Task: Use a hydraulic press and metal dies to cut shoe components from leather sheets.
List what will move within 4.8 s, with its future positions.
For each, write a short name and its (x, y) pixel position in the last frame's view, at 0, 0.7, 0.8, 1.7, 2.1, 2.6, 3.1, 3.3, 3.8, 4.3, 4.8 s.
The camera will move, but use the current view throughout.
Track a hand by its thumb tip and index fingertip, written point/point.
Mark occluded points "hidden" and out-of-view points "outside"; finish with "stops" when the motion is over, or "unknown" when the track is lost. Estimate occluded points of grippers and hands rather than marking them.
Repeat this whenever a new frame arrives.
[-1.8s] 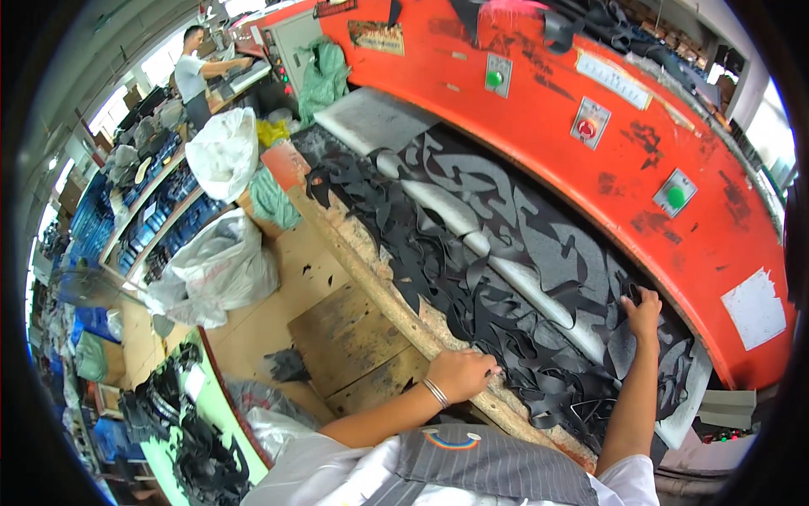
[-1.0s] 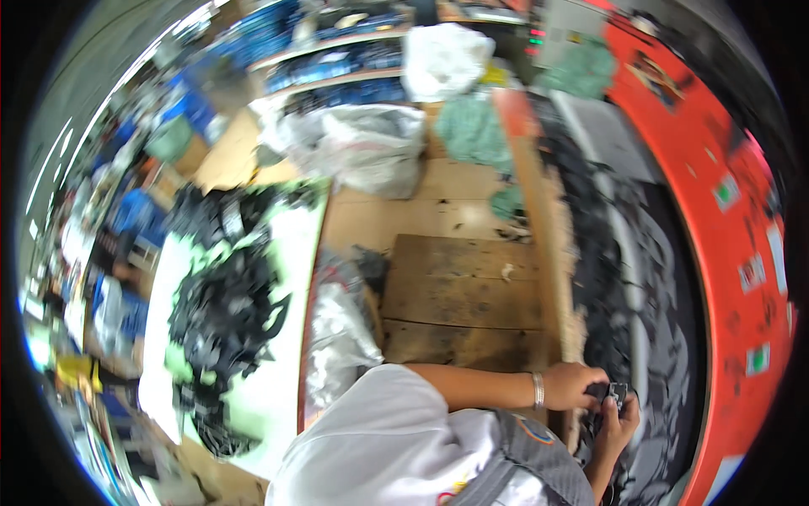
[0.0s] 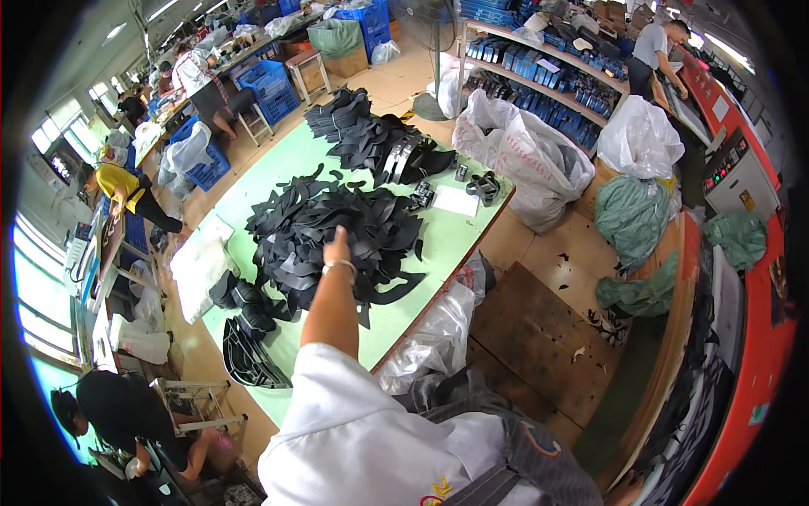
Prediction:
large curved metal cutting die: outside outside outside outside outside outside outside outside outside outside (655, 480)
black leather sheet: (714, 379) (714, 379) (714, 379) (702, 450) (691, 448) (678, 448) (656, 458) (654, 456) (639, 441) stops
left hand: (358, 232)/(350, 244) (599, 264)/(590, 258) (627, 265)/(617, 259) (712, 324)/(716, 313) (723, 333)/(724, 319) (728, 330)/(725, 322) (716, 325)/(714, 314) (716, 318)/(718, 304) (674, 356)/(686, 352) (703, 320)/(699, 315) (685, 340)/(697, 344)
right hand: (634, 474)/(636, 482) (663, 378)/(683, 390) outside outside outside outside outside outside outside outside (668, 466)/(667, 472)

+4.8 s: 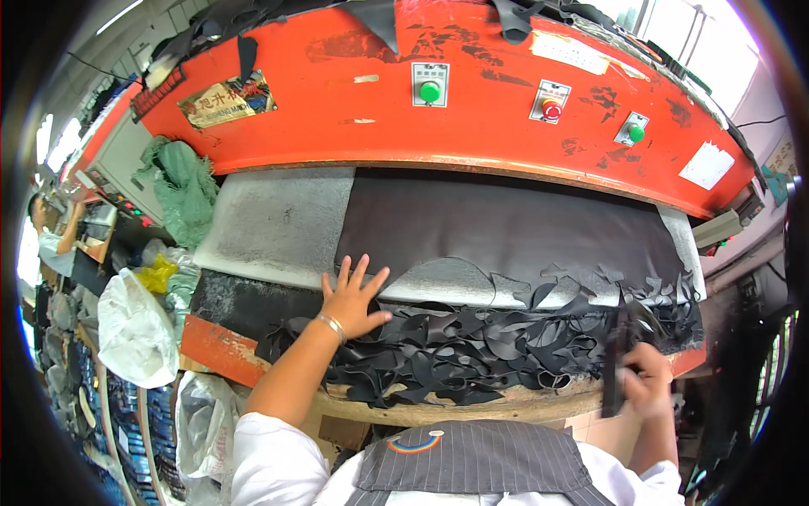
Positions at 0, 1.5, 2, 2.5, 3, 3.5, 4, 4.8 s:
large curved metal cutting die: (624, 348) (384, 226) (397, 223) (401, 221) (398, 224) hidden hidden (394, 215)
sliding press table with cutting board: (442, 306) (442, 306) (442, 306) (442, 306) (416, 290) (428, 330) (430, 328) (428, 301)
left hand: (388, 317)/(384, 274) (363, 338)/(361, 322) (339, 234)/(328, 204) (349, 218)/(339, 186) (342, 221)/(333, 191) (434, 194)/(423, 198) (391, 417)/(388, 406) (384, 302)/(380, 287)
right hand: (618, 375)/(626, 368) (424, 266)/(409, 240) (427, 258)/(444, 218) (430, 254)/(444, 235) (433, 259)/(446, 224) (681, 181)/(697, 196) (462, 435)/(462, 411) (378, 260)/(368, 252)

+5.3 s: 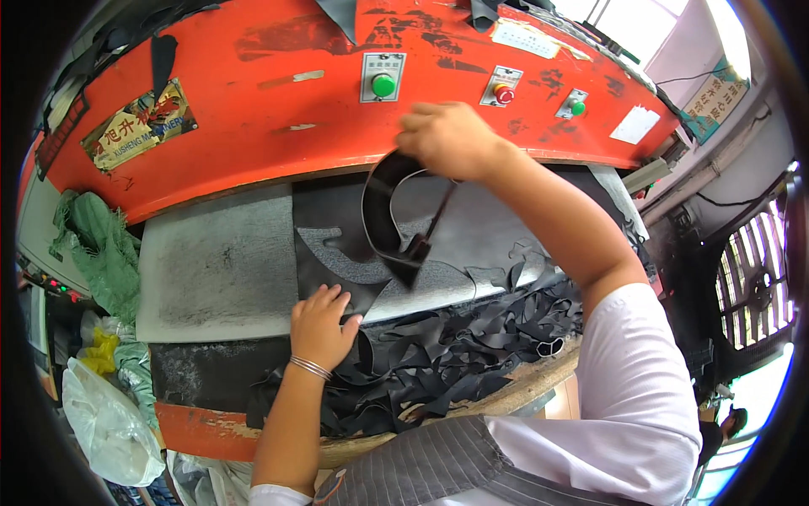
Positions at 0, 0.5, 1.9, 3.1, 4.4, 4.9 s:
large curved metal cutting die: (402, 215) (408, 220) (417, 230) hidden (452, 329) (609, 274)
sliding press table with cutting board: (404, 316) (404, 316) (424, 319) (421, 295) (451, 299) (451, 299)
left hand: (357, 317)/(344, 292) (343, 260)/(332, 242) (336, 257)/(330, 249) (436, 433)/(426, 433) (428, 338)/(442, 331) (544, 302)/(539, 303)
right hand: (413, 158)/(412, 152) (438, 203)/(440, 199) (490, 237)/(500, 200) (465, 436)/(459, 422) (506, 357)/(497, 322) (611, 351)/(601, 302)

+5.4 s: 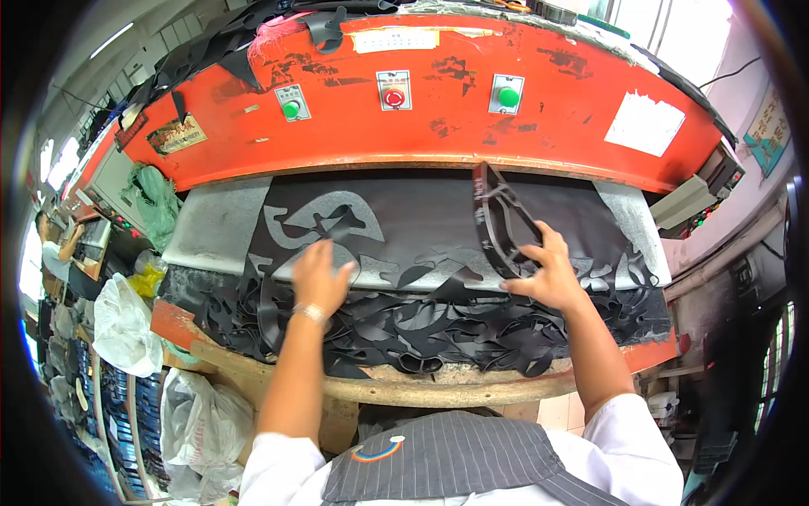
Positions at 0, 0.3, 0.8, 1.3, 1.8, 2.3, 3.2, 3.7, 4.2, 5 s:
large curved metal cutting die: (504, 224) (447, 205) (405, 222) (412, 221) (413, 224) (413, 224) (413, 224) (422, 192) (456, 209) (462, 212)
sliding press table with cutting board: (411, 291) (411, 291) (411, 291) (411, 291) (411, 291) (411, 291) (403, 292) (411, 333) stops
left hand: (347, 270)/(323, 241) (459, 318)/(461, 288) (385, 255)/(381, 243) (386, 251)/(381, 239) (350, 227)/(347, 222) (287, 239)/(282, 253) (389, 351)/(382, 349) (395, 274)/(396, 253) (401, 231)/(396, 218) (400, 225)/(395, 221)
right hand: (504, 289)/(516, 252) (456, 256)/(455, 221) (442, 261)/(435, 226) (442, 262)/(449, 222) (455, 213)/(482, 175) (500, 229)/(521, 206) (430, 293)/(418, 280) (414, 181)/(411, 175) (490, 202)/(495, 203) unknown

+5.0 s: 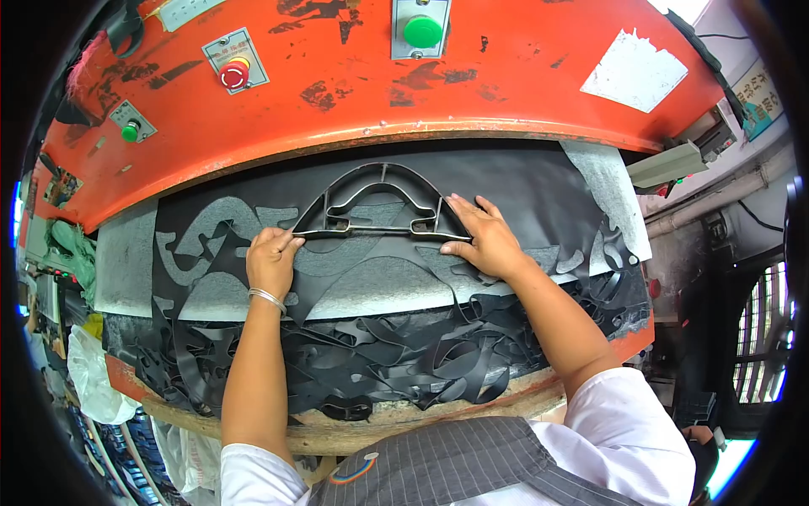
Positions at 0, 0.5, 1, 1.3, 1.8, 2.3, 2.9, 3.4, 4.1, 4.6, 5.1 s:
large curved metal cutting die: (380, 205) (377, 210) hidden hidden hidden (385, 223) (387, 196) (469, 343) (497, 202) stops
sliding press table with cutting board: (373, 316) (363, 299) (323, 340) (323, 340) (350, 304) (385, 298) (385, 298) (385, 298) (385, 298) (385, 298) (387, 309)
left hand: (299, 240)/(293, 234) (301, 238)/(296, 231) (224, 264)/(227, 265) (111, 274)/(126, 285) (334, 434)/(328, 431) (315, 363)/(306, 359) (327, 181)/(338, 164) (370, 374)/(381, 376) (455, 246)/(449, 226) (453, 245)/(449, 227) (458, 249)/(455, 231)

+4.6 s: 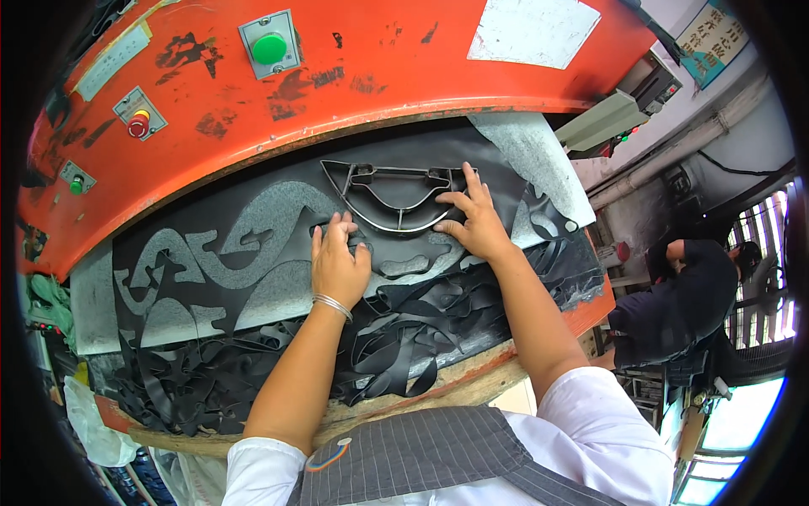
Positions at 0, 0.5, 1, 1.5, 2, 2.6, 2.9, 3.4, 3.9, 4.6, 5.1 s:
large curved metal cutting die: (398, 195) (404, 198) (408, 206) (412, 216) (417, 229) (403, 211) (468, 154) (442, 174) (449, 171) (453, 186) hidden
sliding press table with cutting board: (335, 310) (323, 317) (304, 328) (304, 328) (341, 304) (359, 298) (359, 298) (359, 298) (359, 298) (348, 312) (349, 376)
left hand: (359, 248)/(351, 231) (364, 251)/(358, 234) (93, 292)/(75, 300) (340, 431)/(340, 421) (397, 415)/(384, 415) (404, 291)/(390, 261) (390, 266)/(378, 241) (373, 217)/(367, 203) (368, 213)/(360, 206) (317, 227)/(300, 208) (83, 289)/(63, 302)
right hand: (438, 231)/(444, 198) (442, 234)/(452, 212) (298, 239)/(303, 187) (426, 421)/(416, 397) (447, 409)/(440, 394) (371, 220)/(368, 215) (492, 106)/(490, 100) (467, 155)/(466, 148) (513, 210)/(500, 172) (529, 217)/(532, 173) (272, 221)/(295, 171)

